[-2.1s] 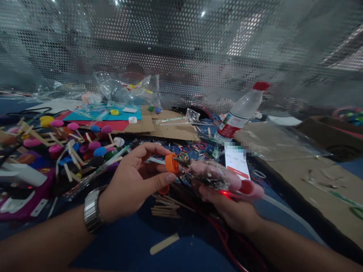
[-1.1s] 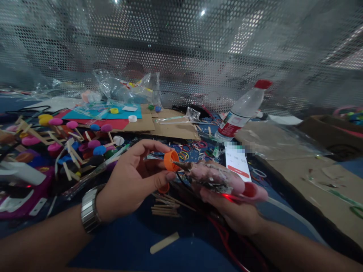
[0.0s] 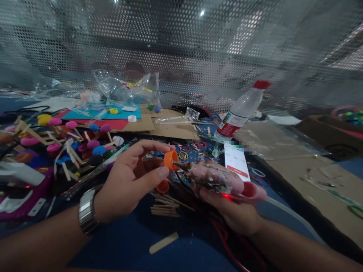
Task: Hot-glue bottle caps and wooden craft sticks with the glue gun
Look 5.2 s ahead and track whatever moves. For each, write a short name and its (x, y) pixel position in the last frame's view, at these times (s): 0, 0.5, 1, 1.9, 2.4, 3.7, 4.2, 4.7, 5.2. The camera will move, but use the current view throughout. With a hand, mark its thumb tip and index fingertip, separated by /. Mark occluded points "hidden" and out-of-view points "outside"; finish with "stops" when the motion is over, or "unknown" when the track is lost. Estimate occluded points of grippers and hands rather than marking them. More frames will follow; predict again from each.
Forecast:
pink hot glue gun: (221, 180) (221, 180) (223, 182) (223, 183) (224, 183) stops
right hand: (195, 190)/(191, 176) (196, 190)/(186, 177) (196, 190)/(189, 174) (199, 191)/(191, 178) (200, 192)/(191, 178) (200, 195)/(193, 188) (200, 193)/(186, 183) (199, 195)/(188, 184) (200, 196)/(195, 179)

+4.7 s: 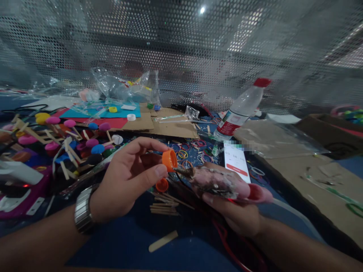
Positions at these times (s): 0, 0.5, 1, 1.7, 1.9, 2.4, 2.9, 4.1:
left hand: (172, 164)/(168, 151) (171, 165)/(167, 151) (171, 165)/(168, 151) (170, 164)/(168, 150) (169, 163)/(167, 150) (169, 162)/(167, 149) (168, 160)/(165, 149) (167, 159)/(163, 146)
right hand: (199, 193)/(188, 183) (200, 195)/(195, 178) (197, 196)/(196, 177) (198, 195)/(197, 176) (198, 197)/(195, 178) (198, 195)/(198, 177) (198, 196)/(197, 178) (197, 195)/(195, 175)

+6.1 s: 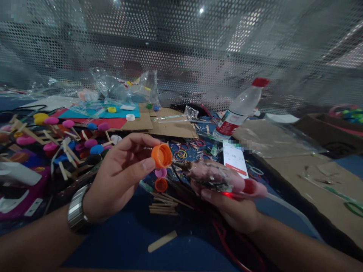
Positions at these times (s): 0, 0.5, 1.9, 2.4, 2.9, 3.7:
orange bottle cap: (162, 156) (162, 156) (162, 157) (162, 156) (156, 150) (160, 155)
left hand: (162, 158)/(160, 145) (163, 158)/(159, 145) (162, 159)/(160, 145) (161, 158)/(160, 145) (160, 152)/(154, 140) (161, 157)/(158, 145)

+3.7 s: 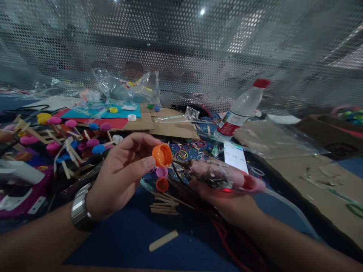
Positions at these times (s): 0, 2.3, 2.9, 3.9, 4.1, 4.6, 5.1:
orange bottle cap: (162, 155) (164, 170) (162, 173) hidden hidden hidden hidden
pink hot glue gun: (221, 175) (222, 165) (203, 147) (165, 138) (167, 139) (174, 142) (175, 143)
long translucent glue stick: (292, 207) (292, 209) (293, 200) (243, 231) (248, 238) (259, 244) (270, 252)
left hand: (163, 157)/(160, 145) (164, 174)/(167, 158) (183, 181)/(180, 165) (166, 162)/(168, 169) (164, 159)/(165, 179) (171, 165)/(166, 187) (176, 170)/(165, 190)
right hand: (189, 179)/(180, 172) (195, 171)/(194, 171) (188, 157)/(183, 160) (211, 182)/(199, 181) (204, 180)/(192, 200) (209, 179)/(199, 201) (211, 180)/(208, 211)

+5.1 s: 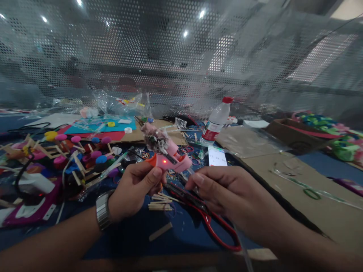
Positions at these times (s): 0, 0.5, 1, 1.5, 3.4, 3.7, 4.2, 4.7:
pink hot glue gun: (165, 150) (165, 153) (165, 154) (164, 150) hidden (179, 111) (194, 133) (209, 135)
long translucent glue stick: (223, 212) (222, 211) (221, 210) (219, 209) hidden (230, 154) (239, 166) (249, 172)
left hand: (165, 168)/(161, 187) (168, 171)/(162, 188) (169, 172)/(158, 191) (164, 167)/(163, 180) (160, 165)/(163, 158) (152, 157)/(150, 167) (158, 174)/(155, 166) (160, 175)/(158, 174)
right hand: (189, 173)/(190, 196) (196, 176)/(194, 187) (192, 174)/(200, 195) (190, 170)/(197, 196) unknown

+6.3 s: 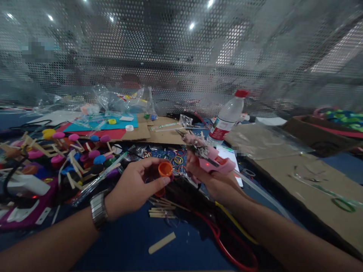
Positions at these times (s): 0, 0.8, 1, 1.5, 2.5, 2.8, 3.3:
orange bottle cap: (165, 169) (172, 180) (172, 179) (171, 175) (169, 173) stops
pink hot glue gun: (208, 155) (209, 176) (210, 175) (211, 175) (211, 170) stops
long translucent glue stick: (262, 193) (267, 212) (268, 213) (271, 215) (265, 208) stops
left hand: (172, 179)/(170, 167) (179, 191)/(179, 179) (181, 190)/(179, 176) (180, 183)/(179, 175) (177, 181)/(176, 171) (176, 181)/(179, 170) (177, 180)/(179, 171)
right hand: (184, 163)/(188, 164) (175, 185)/(179, 185) (175, 183)/(178, 182) (178, 183)/(181, 174) (181, 174)/(190, 177) stops

